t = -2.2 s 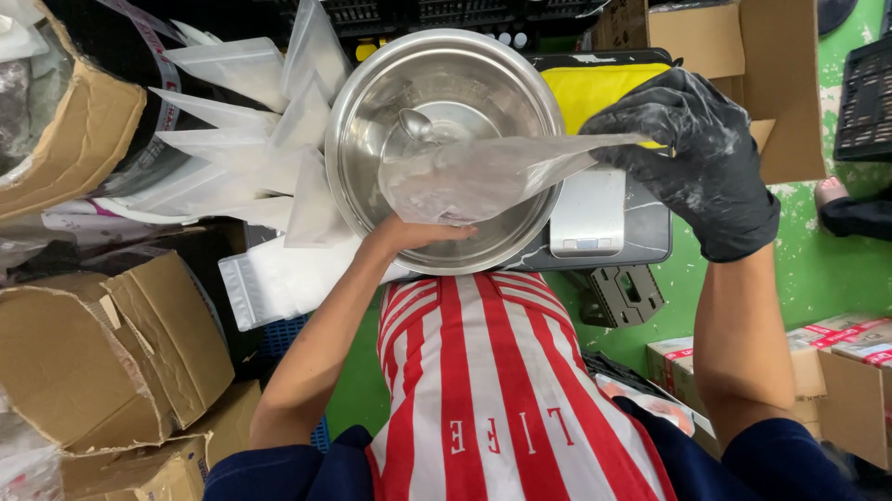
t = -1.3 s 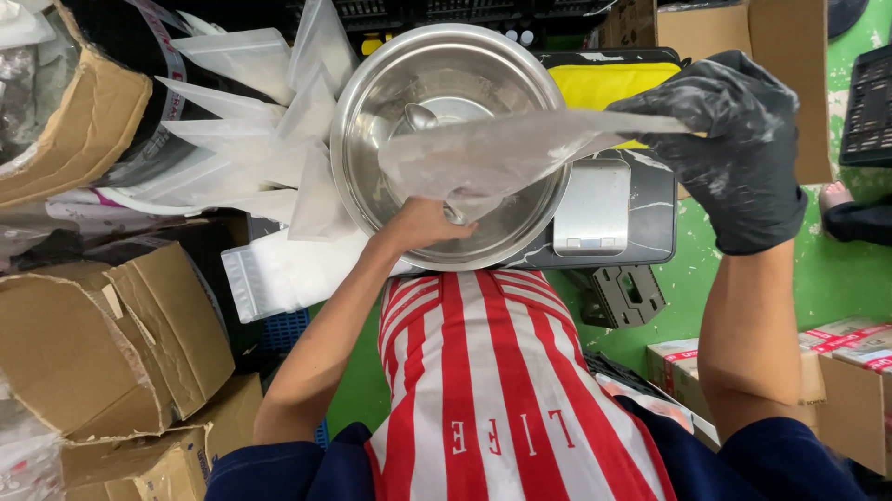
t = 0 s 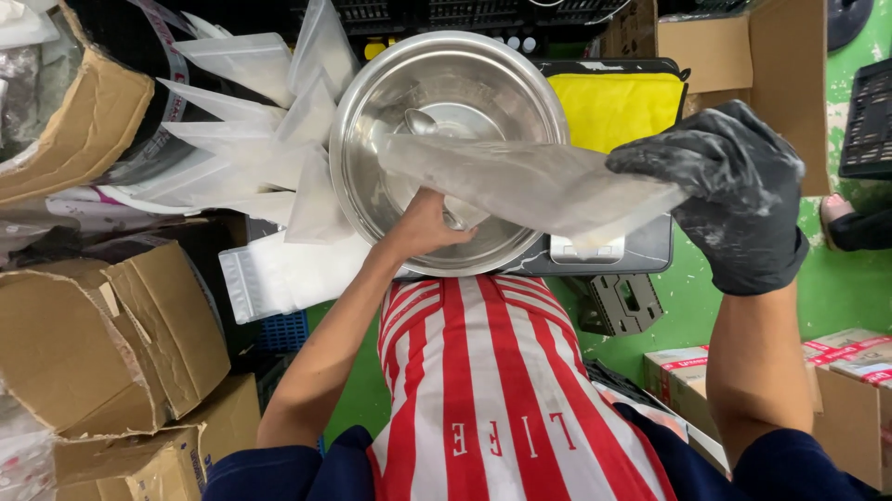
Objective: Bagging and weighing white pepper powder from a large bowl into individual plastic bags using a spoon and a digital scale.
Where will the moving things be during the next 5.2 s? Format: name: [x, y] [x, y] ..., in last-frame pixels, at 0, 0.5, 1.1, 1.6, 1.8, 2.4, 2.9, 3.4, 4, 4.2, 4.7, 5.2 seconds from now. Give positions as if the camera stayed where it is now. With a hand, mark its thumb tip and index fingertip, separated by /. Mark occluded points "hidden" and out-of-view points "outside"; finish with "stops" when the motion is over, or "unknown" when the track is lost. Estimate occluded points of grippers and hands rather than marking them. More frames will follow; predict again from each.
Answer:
empty labelled white pepper powder bag: [537, 182] [549, 169] [590, 169] [573, 184] [571, 177] [571, 51] [483, 166] [483, 166] [483, 166] [483, 166] [483, 166] [475, 188]
small clear zip bag of powder: [464, 214] [475, 210] [476, 199] [473, 209] [474, 209] [442, 202] [411, 245] [426, 199] [689, 163] [722, 193] [679, 201] [679, 201]
left hand: [478, 230]/[480, 190] [487, 228]/[473, 170] [492, 217]/[453, 161] [497, 211]/[450, 158] [504, 207]/[465, 159] [475, 222]/[411, 155] [427, 281]/[367, 161] [418, 242]/[383, 133] [652, 140]/[649, 135] [707, 160]/[704, 159] [544, 202]/[508, 192] [477, 186]/[448, 189]
right hand: [655, 161]/[637, 152] [666, 158]/[658, 153] [719, 168]/[689, 133] [689, 149]/[664, 135] [688, 144]/[667, 137] [626, 140]/[633, 116] [493, 207]/[502, 159] [463, 195]/[479, 177] [710, 184]/[734, 190] [730, 219]/[738, 227] [730, 252]/[767, 219] [654, 178]/[689, 122]

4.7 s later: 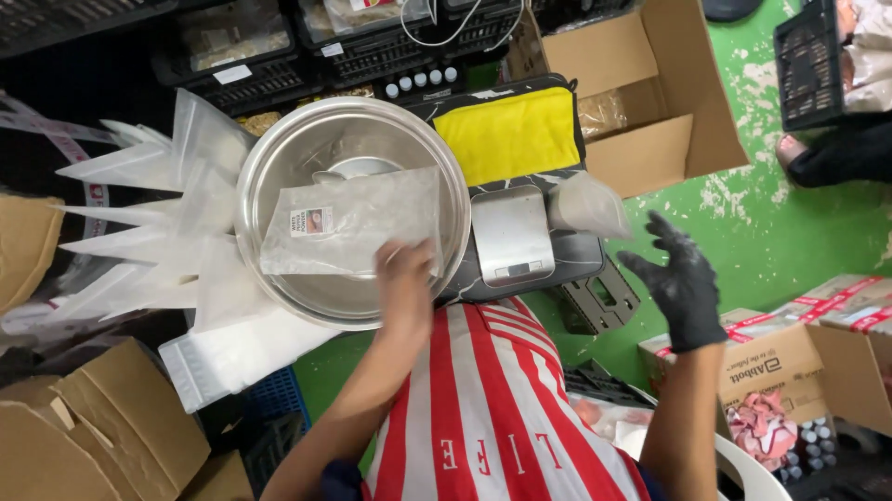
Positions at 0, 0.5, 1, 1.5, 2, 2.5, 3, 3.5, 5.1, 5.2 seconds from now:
empty labelled white pepper powder bag: [354, 223] [349, 249] [269, 282] [49, 496] outside outside [79, 472] stops
full bag of white pepper powder: outside outside outside outside outside outside outside [224, 238] [326, 194] [313, 190]
left hand: [427, 245]/[400, 239] [363, 242]/[346, 246] [226, 313]/[211, 301] outside outside outside outside [108, 327]/outside [296, 198]/[302, 202] [290, 201]/[290, 203]
right hand: [619, 253]/[649, 214] [495, 213]/[506, 158] [346, 257]/[334, 200] [107, 438]/[89, 426] [118, 435]/[77, 428] [214, 396]/[195, 378] [259, 395]/[258, 361] [231, 342]/[216, 277] [385, 320]/[373, 304] [367, 362]/[362, 343]

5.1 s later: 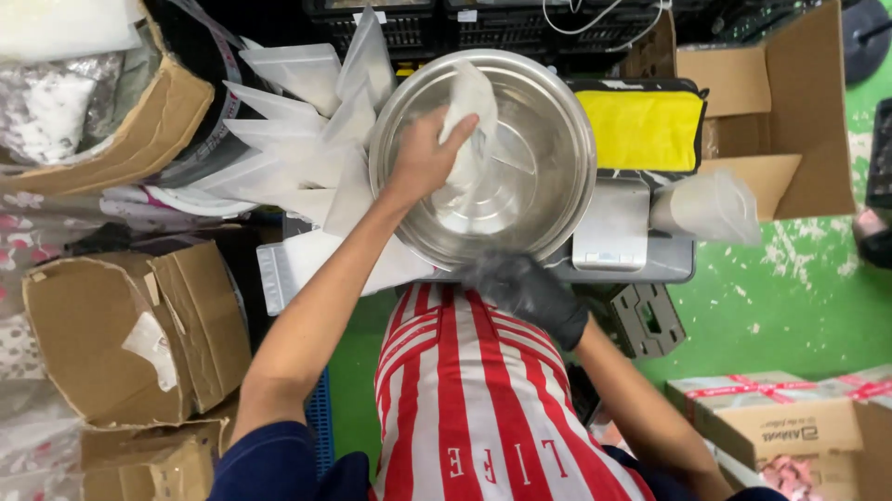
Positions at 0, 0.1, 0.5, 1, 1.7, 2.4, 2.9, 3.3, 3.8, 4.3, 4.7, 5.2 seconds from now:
full bag of white pepper powder: [468, 136] [458, 130] [446, 150] [449, 153] [454, 150] [465, 139] [459, 140] [461, 137] [459, 139] [455, 132] [461, 134] [482, 128]
red-handled scissors: hidden hidden hidden [467, 282] [535, 339] [484, 241] [471, 251] [450, 255] [446, 259] [482, 261] [503, 195] [481, 167]
left hand: [479, 118]/[469, 129] [473, 120]/[456, 128] [442, 150]/[420, 146] [440, 142]/[420, 157] [472, 123]/[450, 155] [451, 100]/[434, 131] [443, 98]/[427, 124] [441, 94]/[428, 119] [440, 112]/[426, 119] [444, 75]/[439, 78] [454, 68]/[453, 81] [465, 79]/[464, 92]
right hand: [492, 269]/[480, 252] [458, 307]/[454, 290] [436, 288]/[445, 268] [469, 287]/[486, 272] [542, 360]/[547, 339] [568, 326]/[521, 327] [521, 272]/[455, 291] [485, 259]/[429, 287] [459, 272]/[436, 311] [508, 267]/[475, 304] [520, 206]/[480, 227] [475, 180]/[457, 203]

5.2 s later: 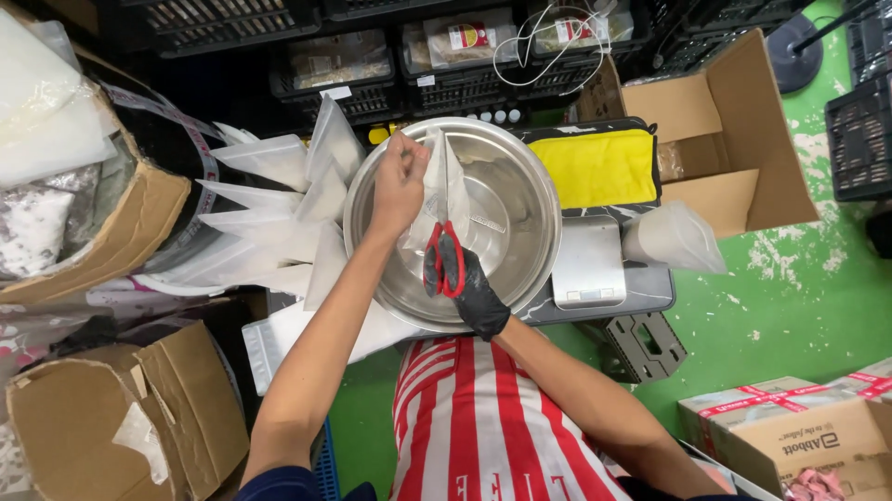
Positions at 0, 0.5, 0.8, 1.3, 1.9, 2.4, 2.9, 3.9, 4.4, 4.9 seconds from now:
red-handled scissors: [445, 225] [439, 213] [442, 212] [446, 206] [457, 215] [419, 306] [390, 286] [390, 285] stops
left hand: [419, 147]/[420, 158] [426, 144]/[421, 150] [428, 138]/[427, 143] [418, 138]/[421, 149] [409, 203]/[398, 215] [398, 213]/[386, 235] [401, 213]/[396, 237] [396, 209]/[391, 232] stops
right hand: [441, 237]/[427, 260] [431, 228]/[421, 256] [431, 226]/[419, 255] [436, 222]/[421, 248] [460, 235]/[437, 263] [449, 313]/[397, 340] [410, 304]/[361, 317] [398, 301]/[361, 316] [396, 301]/[361, 319] [393, 296]/[365, 312]

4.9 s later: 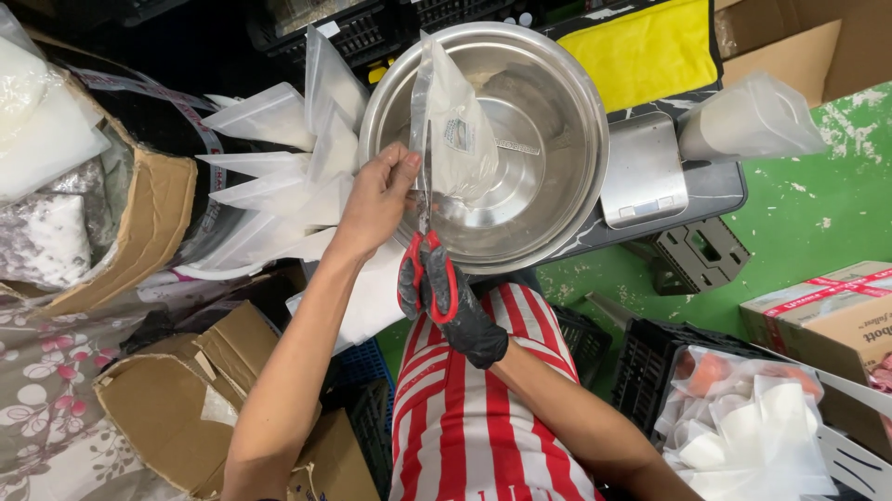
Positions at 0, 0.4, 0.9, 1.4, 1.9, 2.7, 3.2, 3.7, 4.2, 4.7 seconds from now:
full bag of white pepper powder: [454, 125] [455, 127] [456, 129] [456, 131] [458, 135] [456, 139] [450, 142] [445, 144] [456, 140] [456, 135]
red-handled scissors: [425, 234] [425, 226] [427, 219] [435, 210] [438, 202] [608, 231] [595, 66] stops
left hand: [415, 153]/[414, 182] [414, 153]/[411, 184] [415, 156]/[413, 185] [417, 156]/[417, 185] [418, 164]/[423, 192] [403, 137]/[411, 162] [413, 113]/[415, 140] [453, 91]/[453, 115] [436, 108]/[428, 122] [449, 154]/[452, 149]
right hand: [432, 251]/[405, 273] [430, 244]/[406, 267] [432, 234]/[407, 263] [438, 225]/[417, 251] [442, 226]/[414, 235] [604, 217]/[588, 239] [613, 118]/[616, 100] [455, 136]/[463, 128] [449, 110]/[463, 119] [453, 113]/[460, 117]

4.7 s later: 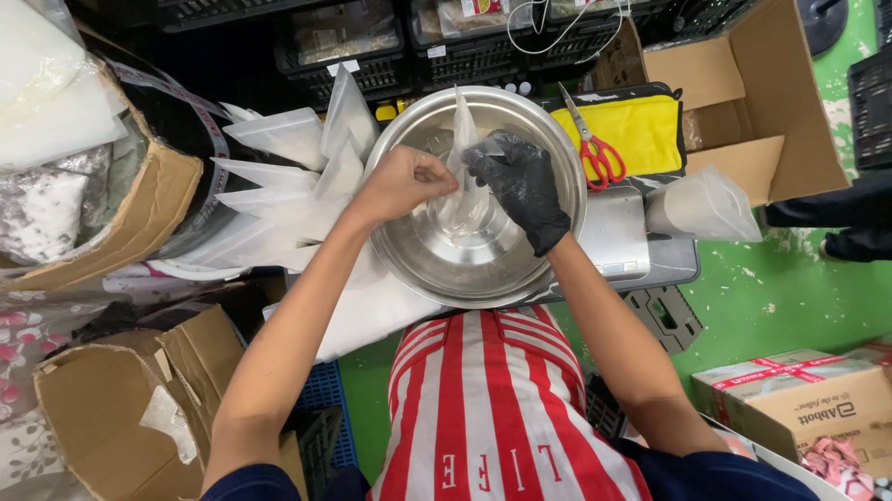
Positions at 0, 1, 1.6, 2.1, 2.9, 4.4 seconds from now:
full bag of white pepper powder: [463, 174] [464, 165] [466, 168] [468, 169] [476, 166] [477, 152]
left hand: [455, 189]/[457, 185] [452, 193]/[448, 194] [451, 193]/[444, 200] [450, 194]/[438, 199] [455, 187]/[452, 198] [486, 176]/[480, 186]
right hand: [464, 155]/[469, 159] [461, 181]/[468, 185] [470, 183]/[477, 185] [484, 184]/[492, 193] [477, 189]/[483, 179] [495, 153]/[497, 136]

